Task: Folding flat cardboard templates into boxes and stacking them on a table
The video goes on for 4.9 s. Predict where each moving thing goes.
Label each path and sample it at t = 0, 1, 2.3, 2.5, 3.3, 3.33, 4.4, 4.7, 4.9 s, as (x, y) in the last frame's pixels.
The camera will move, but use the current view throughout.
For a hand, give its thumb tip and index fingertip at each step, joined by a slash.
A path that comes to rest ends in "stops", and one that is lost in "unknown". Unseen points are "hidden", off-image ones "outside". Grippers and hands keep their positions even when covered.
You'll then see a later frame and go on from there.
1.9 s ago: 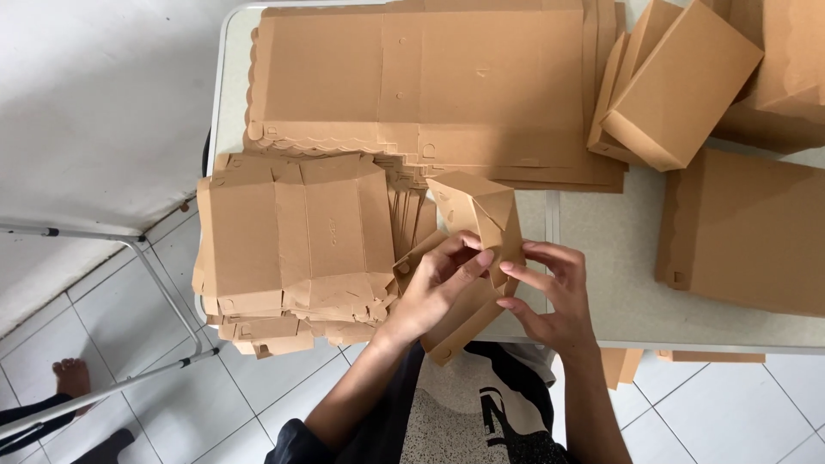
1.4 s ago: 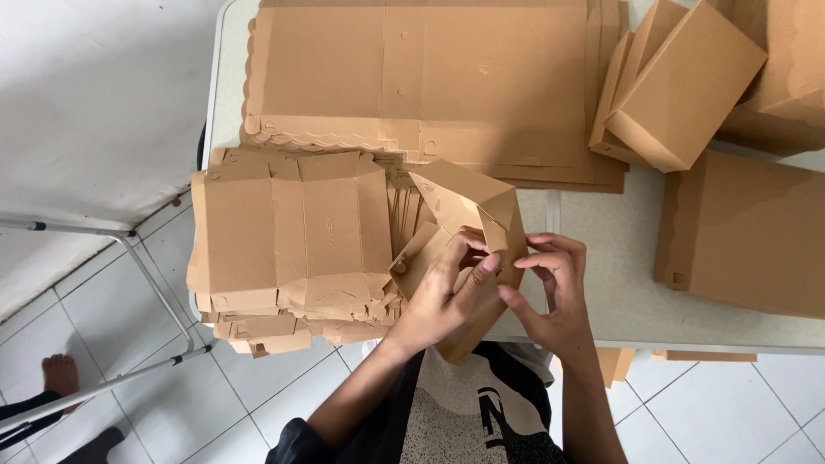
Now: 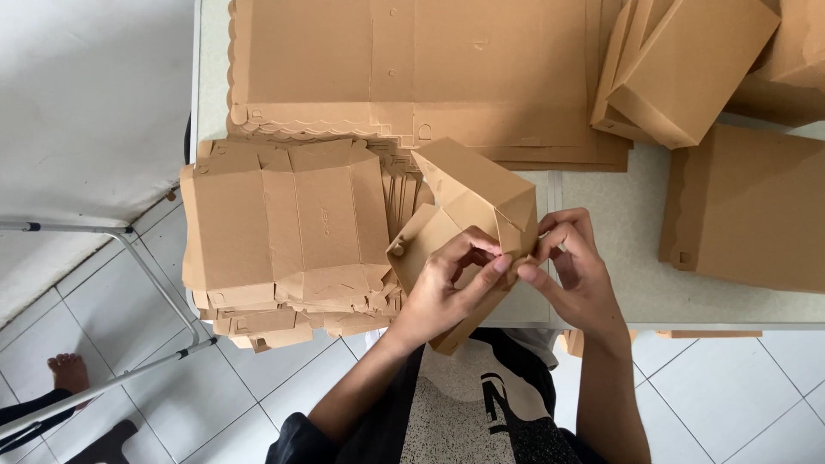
brown cardboard box: (467, 232) (483, 217) (482, 239) (482, 237) (490, 228) (487, 229) (491, 241) (487, 241) (486, 234)
left hand: (504, 264)/(502, 255) (521, 271)/(522, 259) (507, 263)/(500, 254) (511, 261)/(504, 248) (379, 247)/(380, 165) (371, 260)/(391, 172) (438, 249)/(429, 206) (438, 258)/(434, 217) (434, 264)/(434, 224)
right hand: (523, 267)/(543, 264) (549, 250)/(562, 252) (540, 247)/(551, 257) (525, 258)/(542, 235) (536, 264)/(560, 242) (541, 265)/(561, 242) (549, 244)/(564, 215) (537, 244)/(550, 213) (526, 259)/(548, 228)

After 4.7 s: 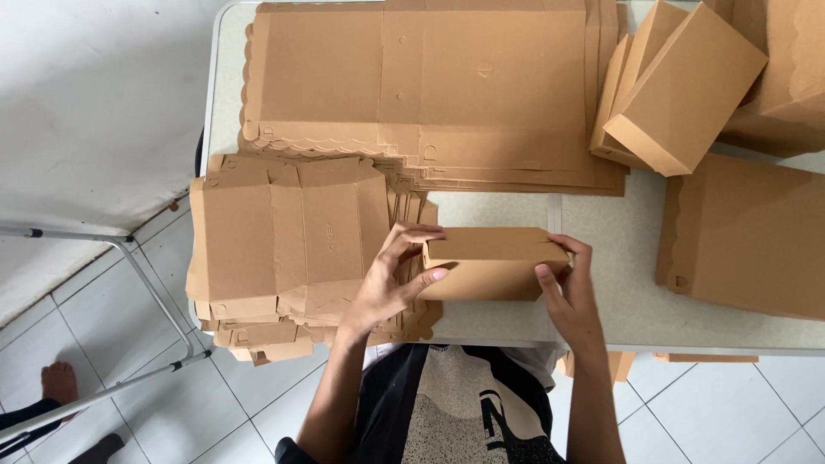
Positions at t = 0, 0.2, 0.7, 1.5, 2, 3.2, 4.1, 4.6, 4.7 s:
brown cardboard box: (492, 262) (492, 255) (483, 259) (490, 285) (480, 235) (481, 224) (749, 81) (756, 65) (755, 69)
left hand: (444, 277)/(441, 236) (440, 283)/(442, 244) (438, 282)/(436, 252) (446, 264)/(448, 248) (406, 239)/(415, 250) (385, 224)/(388, 190) (425, 243)/(450, 221) (430, 243)/(452, 223) (432, 243)/(454, 224)
right hand: (542, 266)/(554, 236) (530, 280)/(552, 251) (524, 294)/(536, 268) (529, 271)/(546, 242) (481, 306)/(509, 254) (486, 296)/(493, 263) (661, 182)/(638, 202) (680, 157)/(711, 139) (642, 168)/(667, 169)

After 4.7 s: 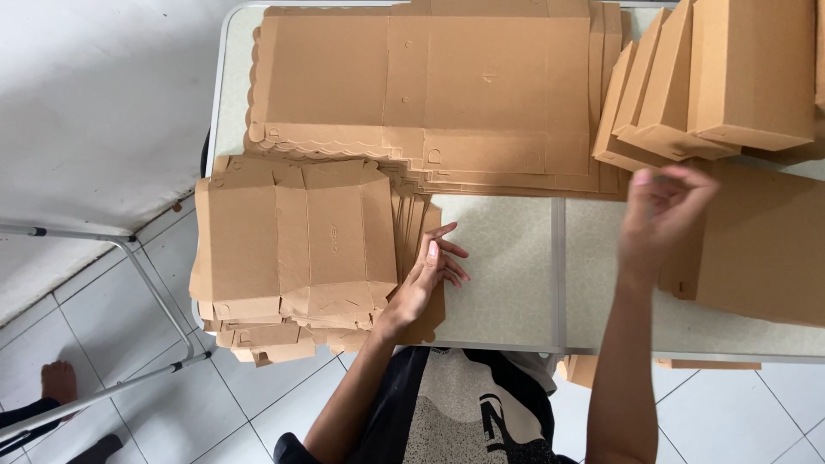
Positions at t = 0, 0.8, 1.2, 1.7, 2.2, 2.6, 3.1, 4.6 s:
brown cardboard box: (753, 72) (753, 72) (753, 72) (753, 72) (760, 87) (775, 81) (709, 73) (660, 27)
brown cardboard box: (670, 84) (670, 84) (670, 84) (670, 84) (736, 70) (742, 59) (649, 80) (664, 134)
brown cardboard box: (641, 80) (641, 80) (641, 80) (641, 80) (705, 71) (708, 64) (601, 102) (634, 102)
brown cardboard box: (615, 110) (615, 110) (615, 110) (615, 110) (635, 116) (634, 112) (544, 148) (532, 122)
left hand: (433, 246)/(455, 227) (450, 248)/(457, 231) (453, 250)/(457, 233) (535, 189)/(539, 171) (628, 131)/(614, 112) (626, 132)/(618, 113) (519, 158)/(498, 141) (577, 167)/(601, 126)
right hand: (642, 172)/(667, 174) (507, 237)/(509, 229) (528, 238)/(530, 235) (621, 208)/(659, 195) (635, 185)/(680, 171) (622, 186)/(664, 164) (587, 226)/(598, 205) (638, 184)/(689, 157)

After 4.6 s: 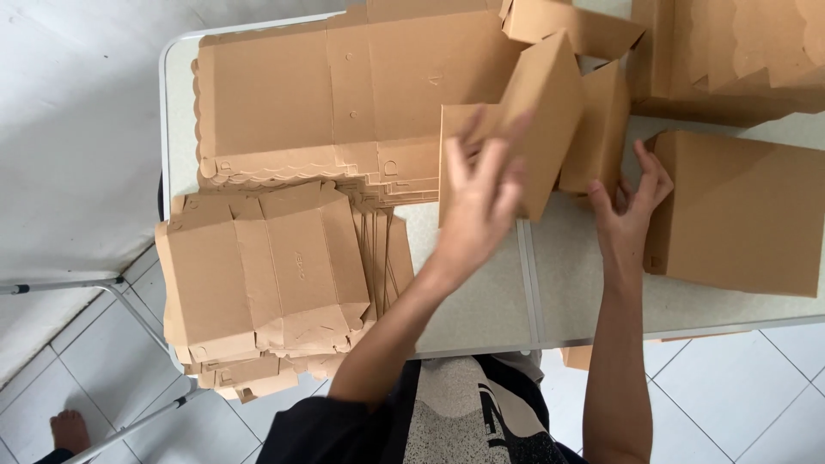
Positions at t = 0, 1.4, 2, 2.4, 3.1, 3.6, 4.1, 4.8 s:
brown cardboard box: (570, 26) (570, 26) (570, 26) (570, 26) (551, 43) (565, 44) (538, 152) (489, 193)
brown cardboard box: (597, 131) (546, 170) (439, 169) (415, 192) (449, 165) (449, 165) (432, 162) (406, 178)
brown cardboard box: (541, 119) (509, 162) stops
brown cardboard box: (464, 135) (394, 175) (417, 223) (417, 223) (417, 223) (417, 223) (417, 223) hidden
left hand: (516, 175)/(532, 132) (419, 232)/(385, 184) (385, 224)/(374, 180) (402, 219)/(385, 178) (483, 97)/(480, 42) (522, 63)/(504, 46) (486, 176)/(482, 102) (412, 244)/(369, 192)
right hand: (590, 176)/(637, 143) (538, 207)/(574, 180) (461, 220)/(482, 160) (534, 183)/(519, 177) (580, 93)/(609, 76) (624, 118)/(616, 127) (567, 195)/(588, 168) (491, 269)/(556, 211)

